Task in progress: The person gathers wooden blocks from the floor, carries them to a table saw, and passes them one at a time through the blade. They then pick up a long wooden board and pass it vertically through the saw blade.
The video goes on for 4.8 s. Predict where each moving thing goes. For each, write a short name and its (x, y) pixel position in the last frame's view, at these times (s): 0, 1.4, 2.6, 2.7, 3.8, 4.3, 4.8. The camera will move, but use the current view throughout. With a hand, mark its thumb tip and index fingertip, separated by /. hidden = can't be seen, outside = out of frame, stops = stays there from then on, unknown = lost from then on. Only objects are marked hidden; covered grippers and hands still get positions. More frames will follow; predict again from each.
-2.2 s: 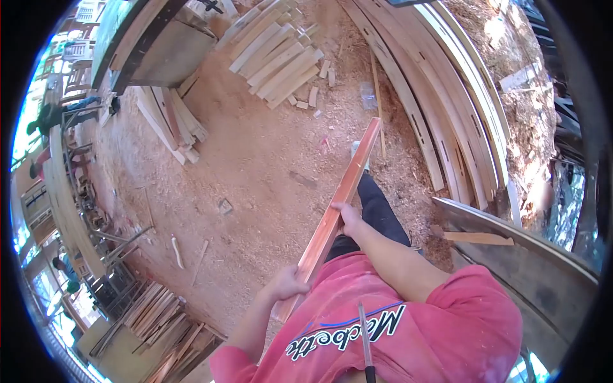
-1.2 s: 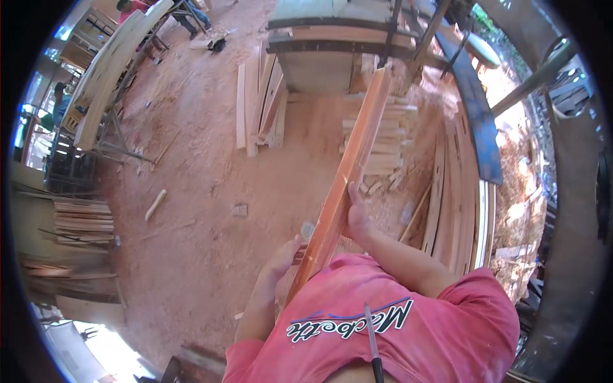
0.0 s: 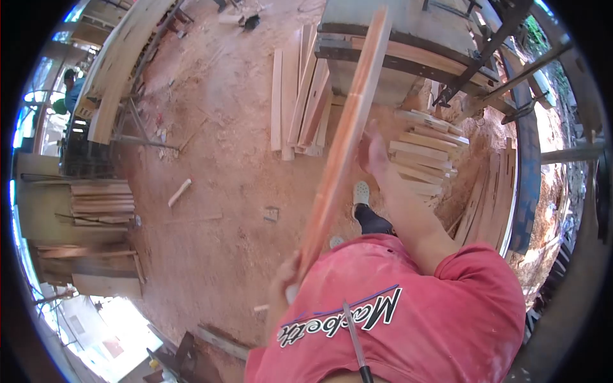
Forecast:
long reddish wooden board: (345, 146) (331, 74) hidden hidden outside outside outside
left hand: (291, 250)/(306, 253) (271, 235)/(263, 219) (319, 38)/(314, 42) (323, 24)/(318, 28) outside outside outside
right hand: (369, 122)/(348, 125) (364, 58)/(316, 63) unknown

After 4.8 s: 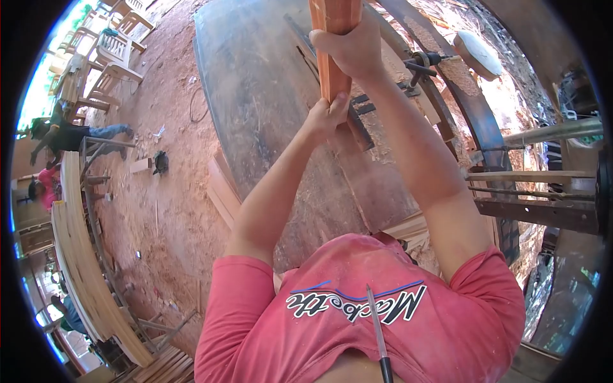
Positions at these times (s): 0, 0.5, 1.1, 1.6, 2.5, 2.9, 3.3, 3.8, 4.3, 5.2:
long reddish wooden board: (334, 24) (328, 26) (321, 25) (315, 12) (309, 13) (309, 1) (305, 4) (294, 4) outside (146, 52)
left hand: (343, 93)/(341, 112) (337, 83)/(338, 102) (336, 78)/(338, 94) (330, 74)/(334, 87) (324, 61)/(327, 80) (321, 56)/(324, 79) (318, 52)/(319, 70) (310, 39)/(311, 57) (299, 23)/(300, 37) (241, 174)/(240, 167)
right hand: (321, 31)/(326, 7) (316, 23)/(319, 1) (311, 17)/outside (309, 15)/outside (296, 4)/outside (290, 3)/outside outside outside outside (172, 152)/(175, 118)

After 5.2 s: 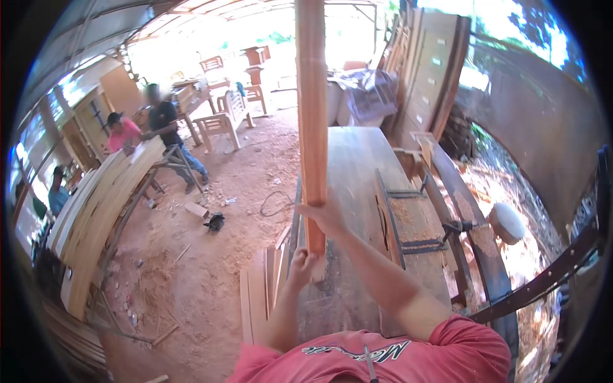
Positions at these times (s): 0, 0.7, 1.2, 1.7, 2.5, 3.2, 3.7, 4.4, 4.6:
long reddish wooden board: (313, 144) (240, 269) (192, 317) (232, 180) (408, 173) (412, 188) (406, 183) (408, 183) (411, 176)
left hand: (314, 254)/(313, 251) (236, 351)/(248, 326) (145, 337)/(141, 301) (145, 160)/(203, 124) (390, 257)/(384, 258) (399, 251)/(393, 260) (395, 245)/(389, 251) stops
right hand: (304, 205)/(312, 191) (243, 228)/(240, 226) (264, 304)/(259, 314) (426, 262)/(414, 250) (400, 199)/(414, 180) (399, 208)/(409, 194) (399, 199)/(408, 188) (400, 186)/(410, 170) (409, 174)/(417, 161)

